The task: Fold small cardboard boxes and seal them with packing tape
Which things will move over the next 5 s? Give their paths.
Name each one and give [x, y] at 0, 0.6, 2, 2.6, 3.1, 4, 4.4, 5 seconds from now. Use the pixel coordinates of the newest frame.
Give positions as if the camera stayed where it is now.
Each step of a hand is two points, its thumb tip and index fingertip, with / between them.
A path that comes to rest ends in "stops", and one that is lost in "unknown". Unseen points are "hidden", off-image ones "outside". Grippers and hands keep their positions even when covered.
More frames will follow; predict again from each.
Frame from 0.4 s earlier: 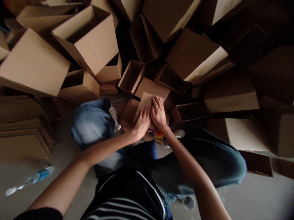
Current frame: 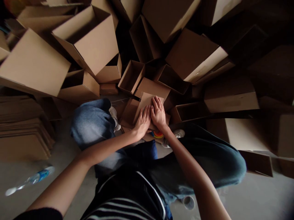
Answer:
left hand: [149, 127]/[152, 109] [149, 127]/[152, 109] [147, 124]/[150, 110] [149, 127]/[149, 114] [150, 117]/[150, 106] [149, 109]/[151, 101] [146, 110]/[148, 103] [145, 116]/[146, 108]

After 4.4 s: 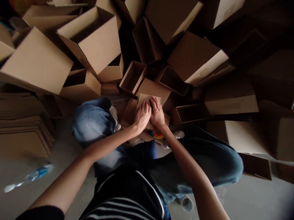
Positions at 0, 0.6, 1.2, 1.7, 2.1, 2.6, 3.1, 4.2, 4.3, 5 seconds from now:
left hand: [147, 110]/[149, 103] [145, 116]/[147, 109] [147, 117]/[149, 110] [147, 118]/[148, 109] [147, 118]/[148, 109] [148, 119]/[149, 109] [148, 119]/[149, 109] [148, 118]/[150, 110] [148, 118]/[150, 111] [148, 123]/[149, 120]

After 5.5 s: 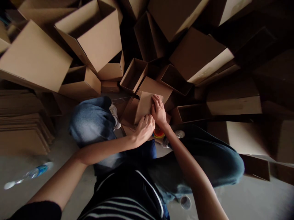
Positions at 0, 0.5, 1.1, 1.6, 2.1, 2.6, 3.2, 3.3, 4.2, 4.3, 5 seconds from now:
left hand: [151, 123]/[151, 120] [149, 117]/[150, 113] [154, 126]/[150, 110] [147, 122]/[151, 110] [148, 125]/[151, 111] [150, 126]/[152, 111] [149, 126]/[152, 111] [148, 126]/[152, 111] [147, 121]/[151, 111] [147, 122]/[151, 111] [146, 128]/[151, 111]

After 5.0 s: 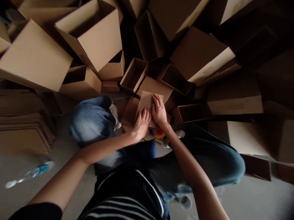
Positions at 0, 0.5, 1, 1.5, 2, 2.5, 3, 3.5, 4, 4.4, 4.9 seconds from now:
left hand: [146, 127]/[151, 111] [148, 121]/[151, 111] [147, 120]/[151, 110] [148, 121]/[150, 111] [148, 122]/[151, 111] [146, 126]/[151, 111] [148, 121]/[152, 111] stops

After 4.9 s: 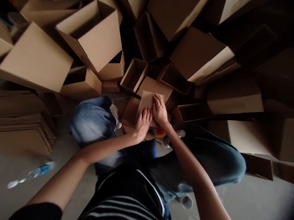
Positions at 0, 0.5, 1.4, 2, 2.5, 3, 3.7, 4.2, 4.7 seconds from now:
right hand: [154, 104]/[152, 96] [154, 104]/[151, 96] [154, 104]/[152, 96] [154, 104]/[152, 96] [154, 104]/[152, 96] [154, 104]/[152, 96] [154, 104]/[152, 96] [155, 105]/[153, 96] [151, 105]/[150, 109]

